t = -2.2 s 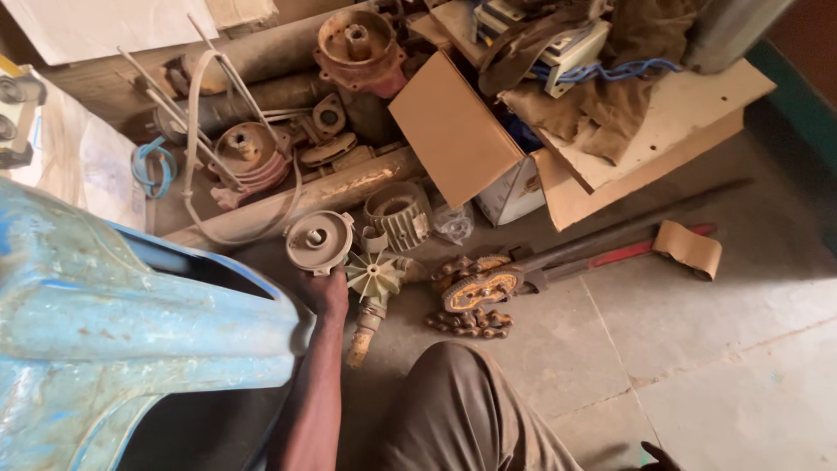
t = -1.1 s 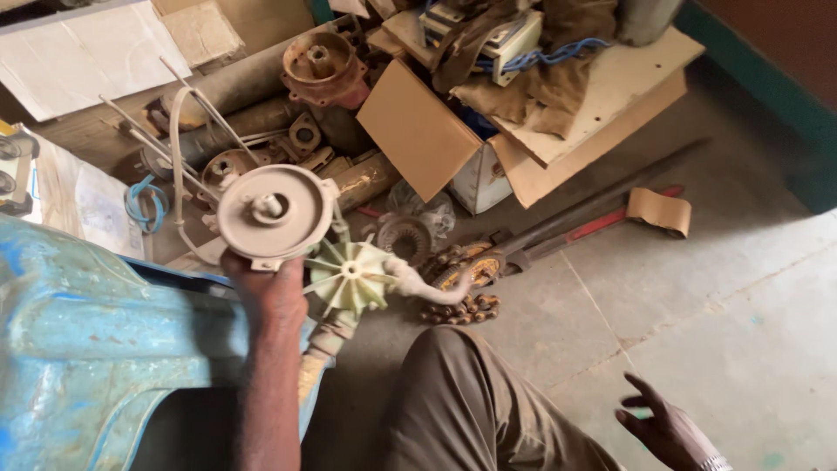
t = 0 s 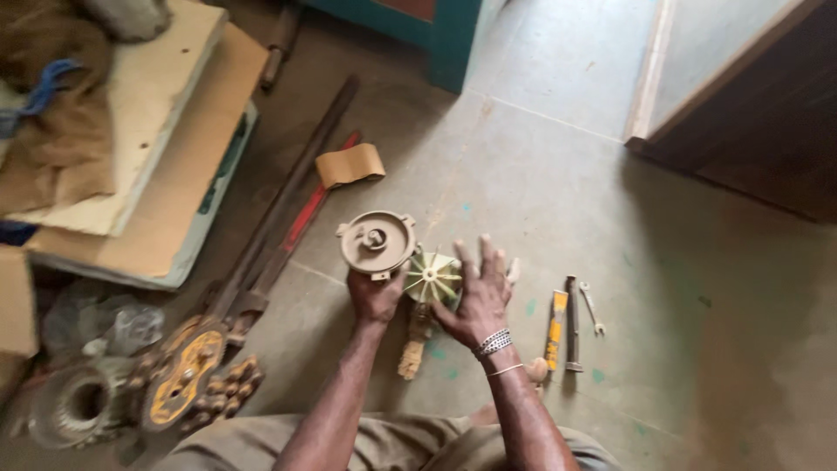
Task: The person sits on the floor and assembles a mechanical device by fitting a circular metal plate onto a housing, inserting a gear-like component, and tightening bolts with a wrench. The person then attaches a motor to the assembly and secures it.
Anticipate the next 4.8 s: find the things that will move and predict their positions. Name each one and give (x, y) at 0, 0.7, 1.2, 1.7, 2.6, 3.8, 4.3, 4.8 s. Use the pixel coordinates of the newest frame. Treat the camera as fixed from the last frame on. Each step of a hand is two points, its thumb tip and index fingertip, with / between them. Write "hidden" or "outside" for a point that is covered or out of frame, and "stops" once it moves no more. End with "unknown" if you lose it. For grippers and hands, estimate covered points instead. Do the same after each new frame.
round green metal end cover: (377, 242) (386, 228) (337, 190) (335, 324) (341, 313) (232, 293) (247, 278) (235, 359)
green plastic fan impeller: (432, 276) (440, 267) (544, 257) (547, 250) stops
pump body with rotor and pipes: (418, 307) (417, 281) (422, 262) stops
left hand: (406, 265)/(389, 247) (372, 239)/(379, 230) (327, 214)/(344, 202) (303, 308)/(261, 277) (367, 336)/(339, 279) (209, 290)/(217, 266) (232, 278)/(236, 261) (203, 343)/(227, 306)
right hand: (435, 302)/(463, 248) (454, 281)/(452, 253) (522, 265)/(542, 252) (483, 285)/(511, 254) (477, 293)/(494, 268) (366, 369)/(364, 364) (359, 386)/(357, 383) (372, 304)/(375, 308)

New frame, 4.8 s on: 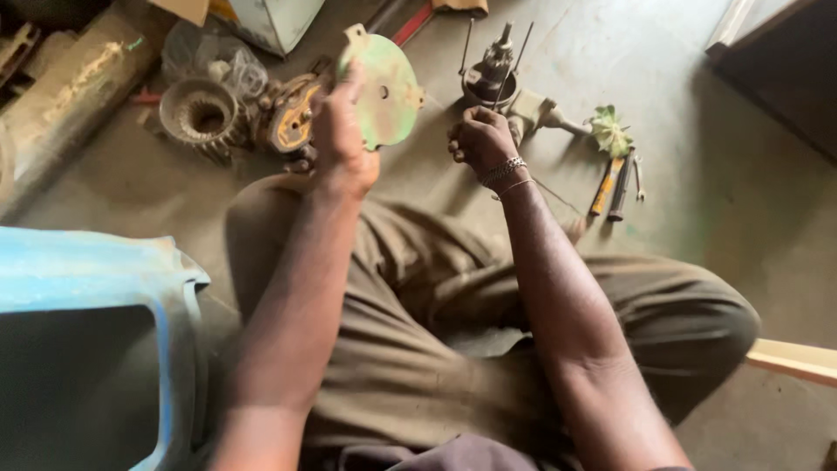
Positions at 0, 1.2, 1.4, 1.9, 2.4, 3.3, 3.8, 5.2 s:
round green metal end cover: (381, 92) (360, 129) (392, 147) (386, 177) (385, 174) (391, 172) stops
pump body with rotor and pipes: (510, 99) (510, 99) (510, 99) (510, 99) (515, 124) (501, 133) (494, 147) (492, 151)
left hand: (350, 76)/(365, 62) (341, 105)/(344, 95) (379, 122)/(379, 116) (377, 158)/(377, 157) (401, 162)/(371, 147) (468, 182)/(461, 143) (470, 188)/(463, 159) (463, 189)/(463, 152)
right hand: (462, 131)/(464, 133) (430, 158)/(439, 171) (532, 193)/(533, 191) (580, 189)/(576, 192) (469, 189)/(517, 152) (509, 199)/(511, 182) (464, 200)/(476, 197) (475, 189)/(467, 196)

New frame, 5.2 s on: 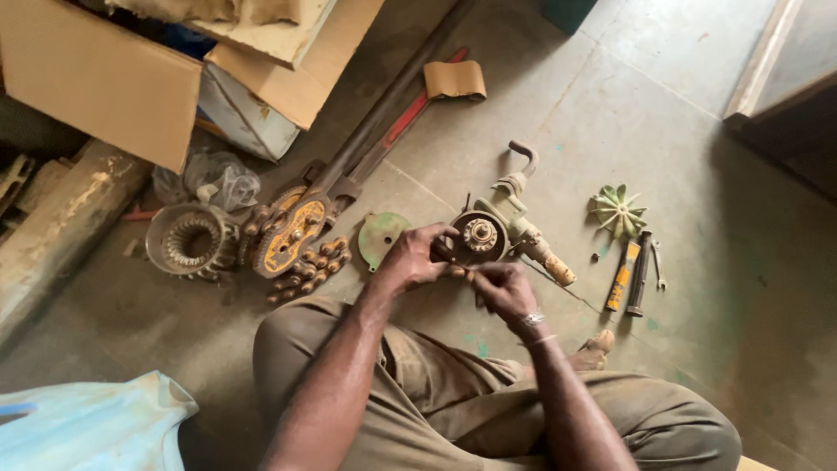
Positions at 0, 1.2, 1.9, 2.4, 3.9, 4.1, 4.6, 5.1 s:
left hand: (460, 272)/(458, 232) (477, 286)/(471, 202) (294, 192)/(277, 181) (202, 242)/(122, 230) (487, 307)/(485, 291) (508, 330)/(506, 312) (480, 296)/(474, 285) (398, 248)/(384, 243)
right hand: (473, 273)/(465, 278) (503, 276)/(498, 242) (567, 287)/(566, 258) (496, 334)/(489, 320) (488, 301)/(476, 318) (485, 301)/(478, 316) (594, 267)/(583, 264) (585, 260)/(591, 248)

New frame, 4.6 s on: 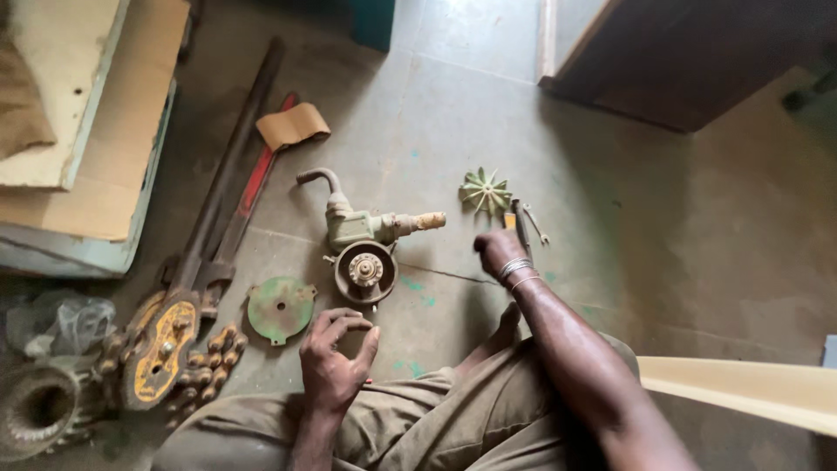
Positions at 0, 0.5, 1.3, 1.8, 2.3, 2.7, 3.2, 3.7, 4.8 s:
finned motor stator housing: (43, 408) (43, 408) (46, 413) (32, 463) (48, 442) outside outside (413, 422) (368, 382)
left hand: (374, 332)/(364, 324) (268, 325)/(250, 326) (16, 432)/outside outside (115, 455)/(8, 411) outside outside (250, 394)/(282, 346) (272, 324)/(356, 288)
right hand: (483, 244)/(473, 246) (471, 243)/(471, 230) (410, 281)/(398, 218) (422, 279)/(411, 231) (424, 277)/(412, 242) (421, 274)/(410, 247) (442, 249)/(430, 230) (462, 428)/(448, 343) (408, 436)/(377, 325)

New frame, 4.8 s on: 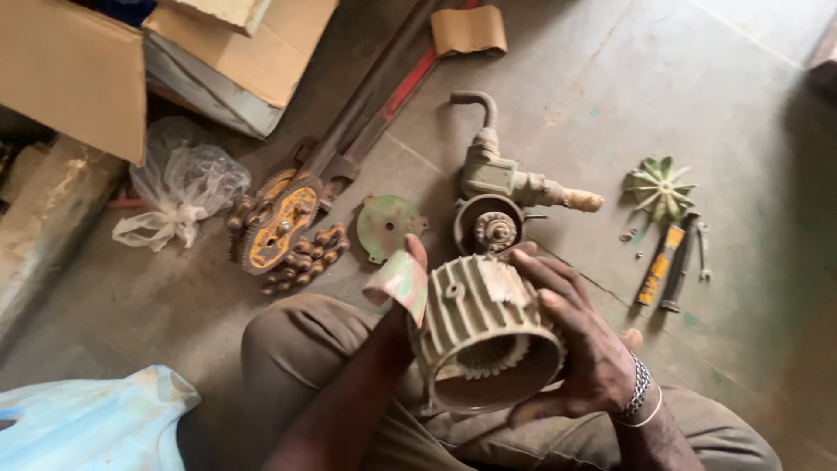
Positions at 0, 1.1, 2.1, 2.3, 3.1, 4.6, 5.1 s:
finned motor stator housing: (484, 334) (526, 309) (505, 302) (504, 301) (516, 301) (522, 248) (521, 242)
left hand: (404, 233)/(491, 233) (472, 262)/(476, 208) (443, 278)/(436, 197) (442, 272)/(436, 192) (400, 335)/(430, 204) (468, 216)/(463, 137) (448, 208)/(448, 129)
right hand: (509, 407)/(543, 288) (515, 382)/(581, 265) (483, 360)/(557, 260) (485, 358)/(553, 259) (562, 286)/(542, 242) (508, 311)/(566, 192) (510, 306)/(563, 189)

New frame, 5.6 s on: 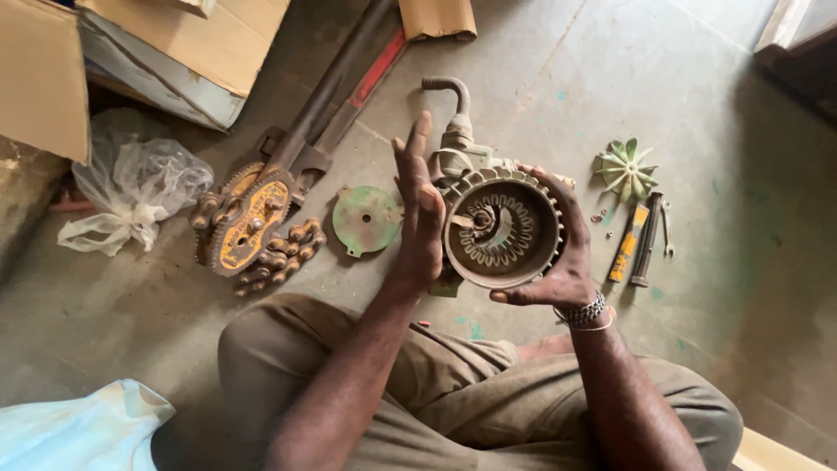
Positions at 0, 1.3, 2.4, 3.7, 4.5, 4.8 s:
finned motor stator housing: (500, 229) (484, 222) (482, 216) (492, 207) stops
left hand: (426, 194)/(421, 119) (413, 195)/(411, 119) (430, 205)/(431, 203) (462, 208)/(429, 177) (469, 208)/(462, 184) (443, 208)/(439, 195)
right hand: (494, 291)/(541, 170) (486, 280)/(520, 174) (479, 278)/(520, 188) (502, 252)/(537, 183) stops

